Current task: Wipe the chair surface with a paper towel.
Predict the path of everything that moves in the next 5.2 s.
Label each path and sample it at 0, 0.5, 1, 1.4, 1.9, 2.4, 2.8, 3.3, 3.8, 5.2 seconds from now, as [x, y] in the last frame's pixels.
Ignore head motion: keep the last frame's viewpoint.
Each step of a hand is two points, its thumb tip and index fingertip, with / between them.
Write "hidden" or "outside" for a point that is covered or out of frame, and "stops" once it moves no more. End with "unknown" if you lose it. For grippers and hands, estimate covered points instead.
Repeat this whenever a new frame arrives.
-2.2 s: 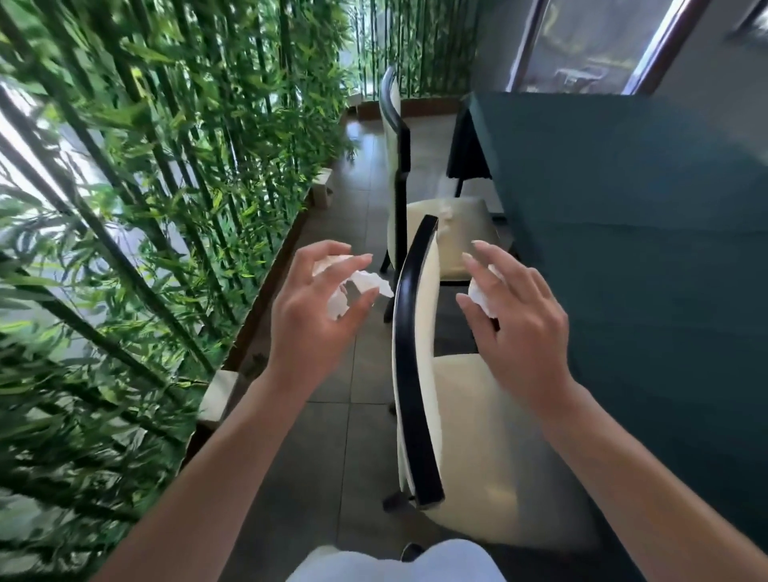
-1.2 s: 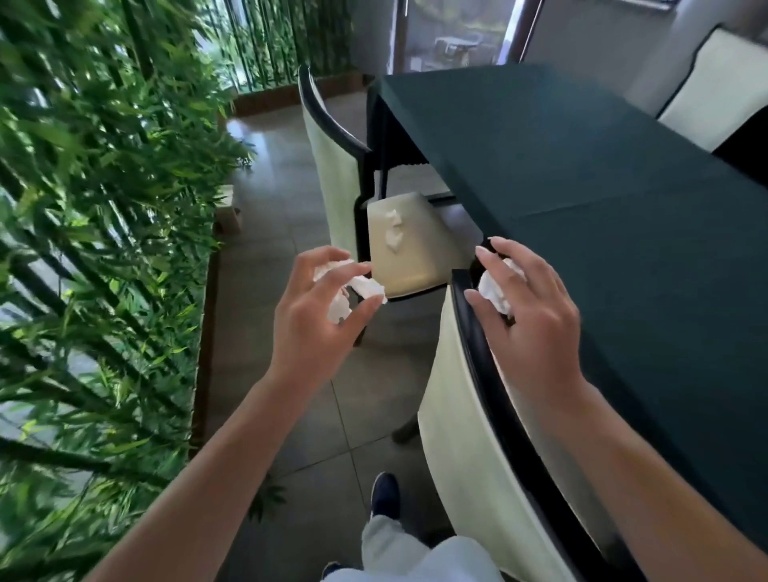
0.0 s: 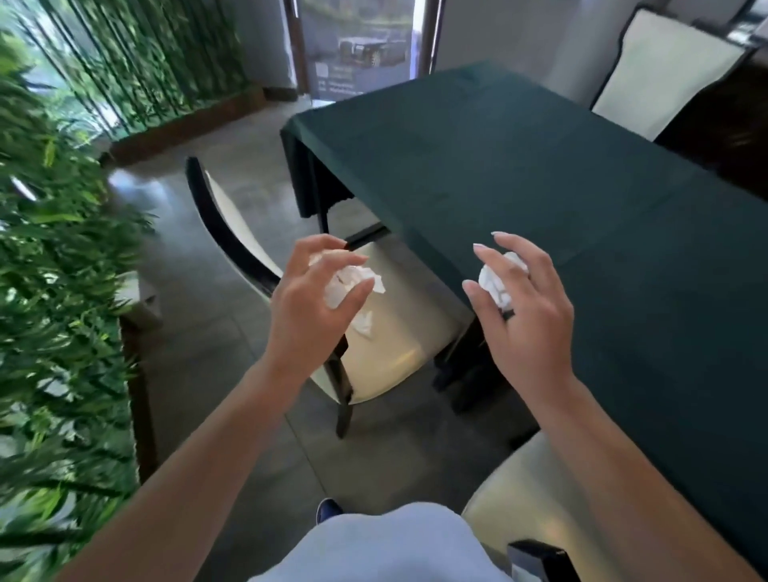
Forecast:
crumpled white paper towel: [349, 281] [361, 275] [336, 209] [346, 187] [340, 184] [345, 209] [350, 240] [346, 283] [350, 285] [371, 285]
crumpled white paper towel: [499, 280] [501, 282] [468, 227] [453, 197] [428, 178] [399, 226] [395, 251] [389, 290] [377, 305] [355, 333]
crumpled white paper towel: [355, 289] [355, 289] [355, 289] [355, 289] [355, 289] [355, 289] [355, 289] [355, 289] [355, 289] [374, 287]
crumpled white paper towel: [362, 323] [362, 323] [362, 323] [362, 323] [362, 323] [362, 323] [362, 323] [362, 323] [362, 323] [349, 336]
left hand: [366, 280]/[357, 261] [378, 273]/[371, 255] [347, 211]/[345, 193] [356, 188]/[352, 174] [352, 181]/[343, 175] [353, 209]/[348, 202] [355, 242]/[349, 236] [351, 281]/[345, 275] [356, 287]/[349, 282] [366, 287]/[367, 281]
right hand: [477, 278]/[484, 250] [480, 279]/[485, 256] [450, 222]/[457, 204] [437, 193]/[441, 180] [415, 178]/[413, 167] [390, 223]/[388, 218] [388, 250]/[386, 240] [381, 291]/[381, 283] [368, 312]/[367, 302] [361, 343]/[349, 332]

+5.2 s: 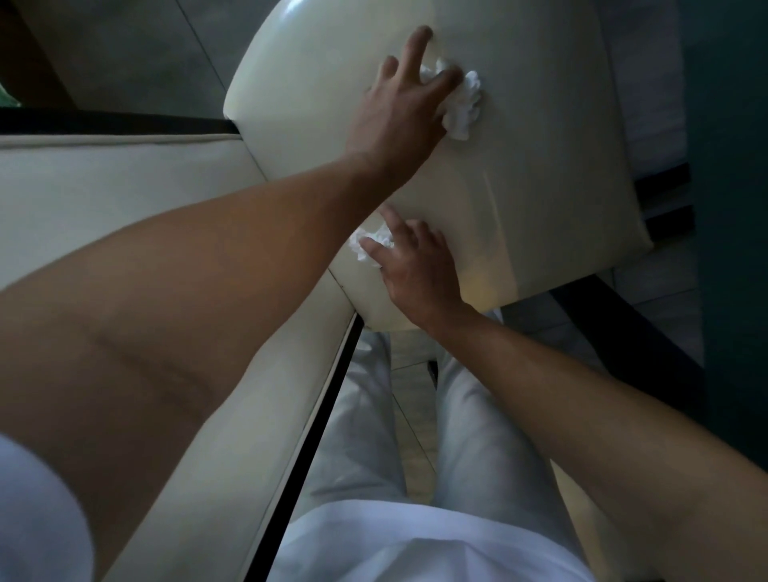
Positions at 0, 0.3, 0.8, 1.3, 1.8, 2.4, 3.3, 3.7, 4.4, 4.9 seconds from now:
crumpled white paper towel: [456, 102] [421, 103] [400, 110] [358, 91] outside hidden hidden hidden hidden hidden
crumpled white paper towel: [384, 240] [389, 242] [390, 236] [394, 223] [463, 219] hidden hidden hidden hidden hidden
crumpled white paper towel: [464, 106] [429, 107] [408, 114] [367, 94] outside hidden hidden hidden hidden hidden
crumpled white paper towel: [370, 244] [376, 246] [378, 234] [388, 219] [446, 191] hidden hidden hidden hidden hidden
left hand: [439, 116]/[449, 75] [417, 116]/[414, 82] [399, 122]/[396, 86] [360, 104]/[350, 69] outside unknown
right hand: [392, 269]/[369, 239] [397, 269]/[380, 245] [398, 267]/[376, 237] [405, 256]/[396, 220] [450, 246]/[470, 134] unknown

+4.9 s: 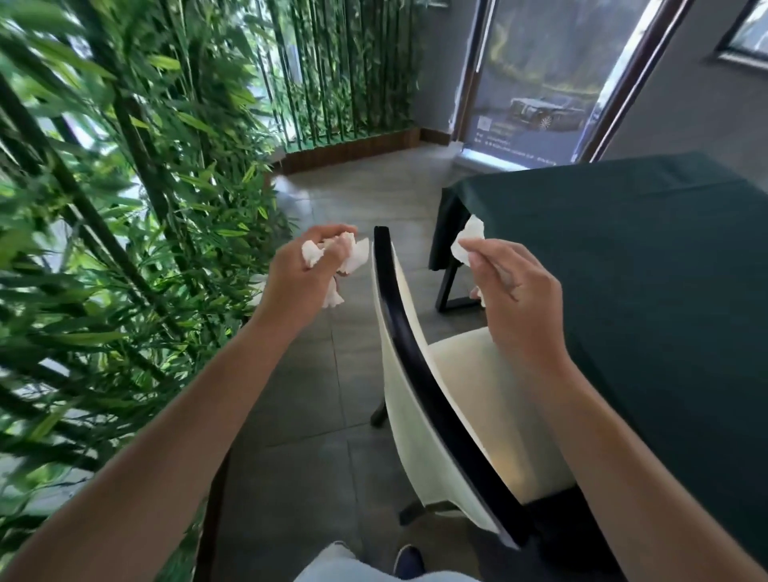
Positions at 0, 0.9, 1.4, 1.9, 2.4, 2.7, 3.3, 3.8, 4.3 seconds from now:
crumpled white paper towel: [336, 258] [314, 127] [347, 90] [385, 73] [419, 48] [440, 30] [498, 27] [575, 19] [655, 12]
crumpled white paper towel: [469, 242] [401, 116] [416, 82] [434, 75] [466, 57] [485, 37] [525, 30] [603, 29] [676, 15]
left hand: [344, 237]/[354, 235] [317, 116]/[323, 106] [352, 81]/[357, 76] [392, 69]/[394, 65] [427, 47]/[428, 42] [448, 28]/[449, 23] [503, 26]/[506, 24] [582, 15]/[586, 20] [659, 10]/[665, 11]
right hand: [479, 255]/[465, 244] [397, 124]/[402, 113] [418, 86]/[415, 75] [428, 74]/[434, 68] [462, 50]/[471, 44] [480, 32]/[489, 28] [523, 27]/[536, 20] [600, 26]/[616, 20] [674, 12]/[690, 7]

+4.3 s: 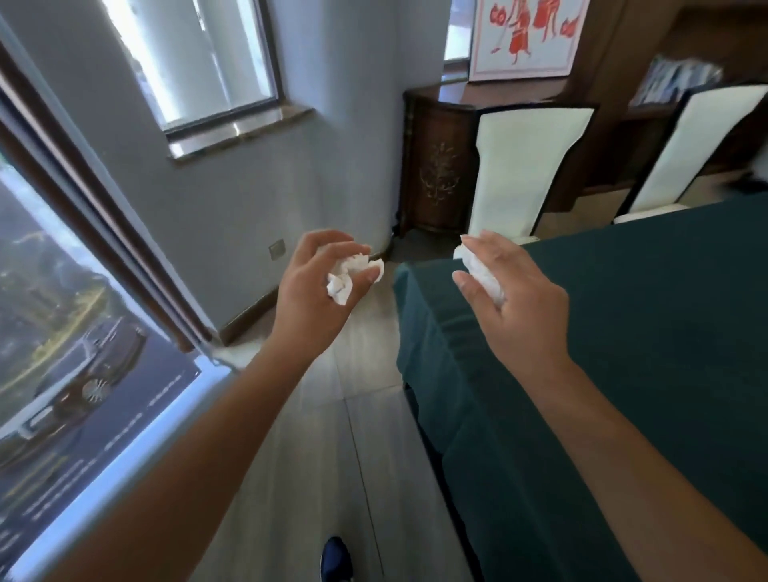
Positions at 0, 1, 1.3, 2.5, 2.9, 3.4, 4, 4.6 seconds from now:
crumpled white paper towel: [352, 276] [444, 116] [434, 104] [493, 98] [503, 106] [541, 134] [550, 202] [535, 244]
crumpled white paper towel: [479, 272] [525, 122] [504, 109] [525, 123] [509, 130] [547, 171] [548, 210] [518, 250]
left hand: [376, 273]/[366, 258] [459, 113]/[455, 106] [446, 102]/[446, 97] [498, 99]/[503, 96] [508, 106]/[514, 105] [548, 136]/[548, 136] [551, 205]/[554, 204] [534, 245]/[539, 246]
right hand: [465, 271]/[470, 239] [514, 118]/[525, 104] [494, 104]/[508, 94] [521, 119]/[537, 116] [506, 124]/[519, 127] [546, 165]/[555, 169] [551, 203]/[556, 211] [520, 246]/[525, 254]

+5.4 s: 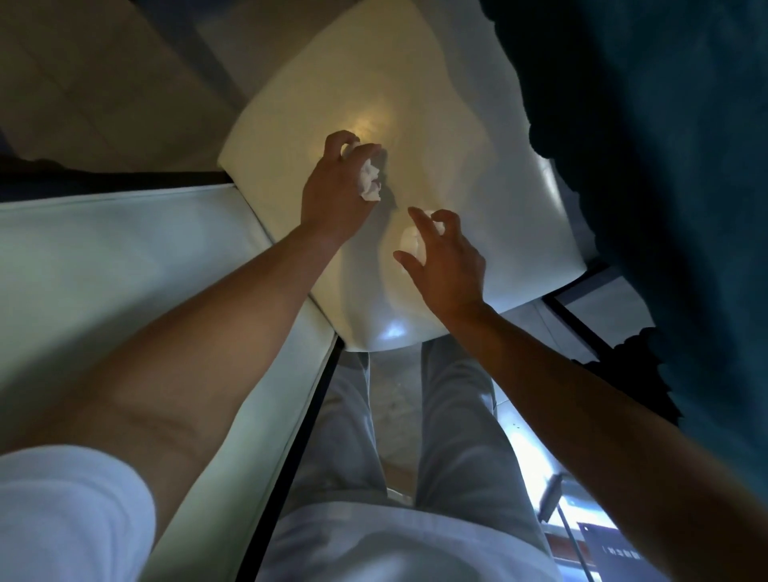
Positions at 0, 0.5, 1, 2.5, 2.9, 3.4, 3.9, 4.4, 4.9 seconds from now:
crumpled white paper towel: [370, 180] [358, 193] [362, 205] hidden hidden hidden hidden hidden hidden
crumpled white paper towel: [437, 228] [423, 237] [427, 237] hidden hidden hidden hidden hidden hidden
crumpled white paper towel: [370, 169] [358, 181] hidden hidden hidden hidden hidden hidden hidden
left hand: [375, 191]/[376, 154] [358, 210]/[364, 169] [363, 215]/[362, 187] unknown
right hand: [399, 250]/[418, 208] [397, 267]/[404, 235] [417, 249]/[406, 224] unknown

